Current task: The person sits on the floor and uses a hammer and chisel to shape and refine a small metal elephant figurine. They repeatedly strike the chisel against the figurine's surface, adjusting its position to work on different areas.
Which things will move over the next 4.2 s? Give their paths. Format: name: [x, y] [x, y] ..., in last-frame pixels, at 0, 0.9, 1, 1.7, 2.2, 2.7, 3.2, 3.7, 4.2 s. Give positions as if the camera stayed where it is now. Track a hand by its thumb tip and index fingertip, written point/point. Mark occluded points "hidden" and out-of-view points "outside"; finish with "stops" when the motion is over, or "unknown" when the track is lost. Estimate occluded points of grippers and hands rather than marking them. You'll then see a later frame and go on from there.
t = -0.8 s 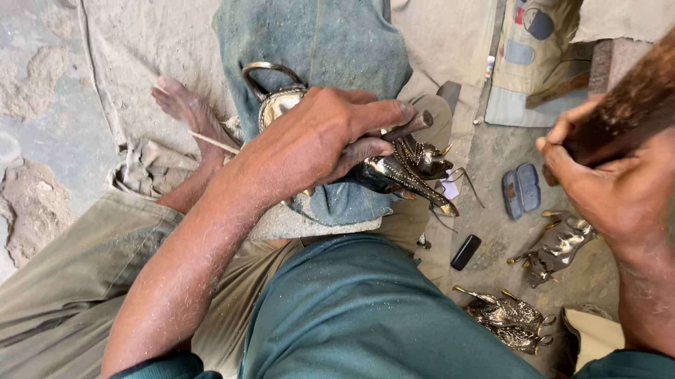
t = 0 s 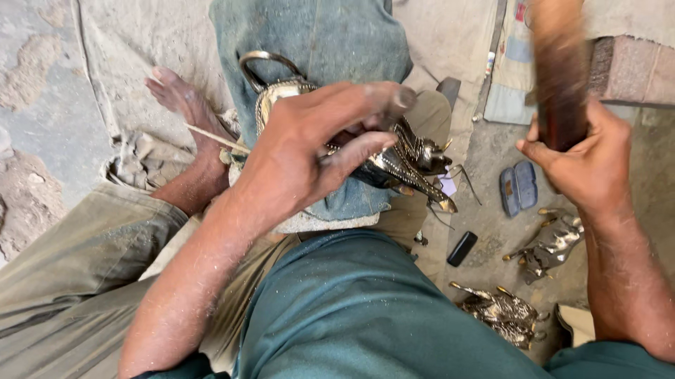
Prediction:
small steel chisel: [388, 109] [363, 115] [370, 126] [378, 128] [380, 122] [374, 120] [391, 133] [389, 129] [381, 126]
dark wooden mallet stick: [560, 72] [641, 17] [504, 74] [508, 85] [624, 46] [661, 58] [663, 71] [527, 73] [648, 83]
left hand: [397, 144]/[407, 98] [383, 140]/[363, 101] [384, 143]/[365, 105] [389, 151]/[376, 115] [391, 155]/[378, 115] [391, 148]/[374, 108] [400, 160]/[391, 118] [397, 159]/[386, 121] [398, 158]/[385, 119]
right hand: [521, 141]/[537, 130] [588, 93]/[585, 57] [585, 85]/[578, 45] [597, 91]/[570, 50] [612, 103]/[561, 72] [578, 88]/[585, 78] [581, 104]/[574, 91] [619, 124]/[589, 90] [622, 107]/[588, 85]

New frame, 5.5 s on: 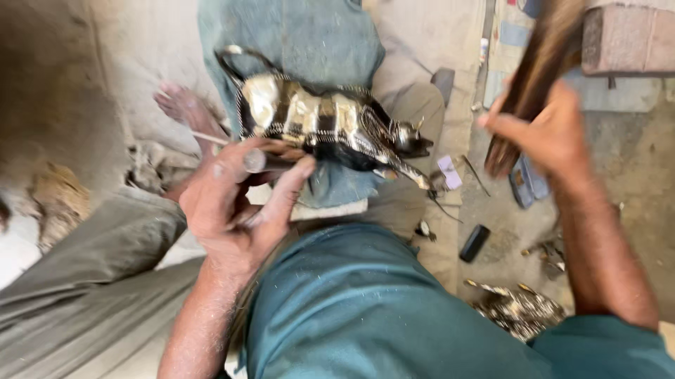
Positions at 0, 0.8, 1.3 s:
shiny brass bull figurine with looped tail: [322, 118] [316, 118] [312, 132]
dark wooden mallet stick: [535, 79] [407, 213] [407, 213]
left hand: [300, 163]/[267, 144] [245, 44]/[209, 25] [231, 79]/[230, 86]
right hand: [482, 115]/[498, 93] [402, 122]/[411, 77] [400, 157]/[406, 128]

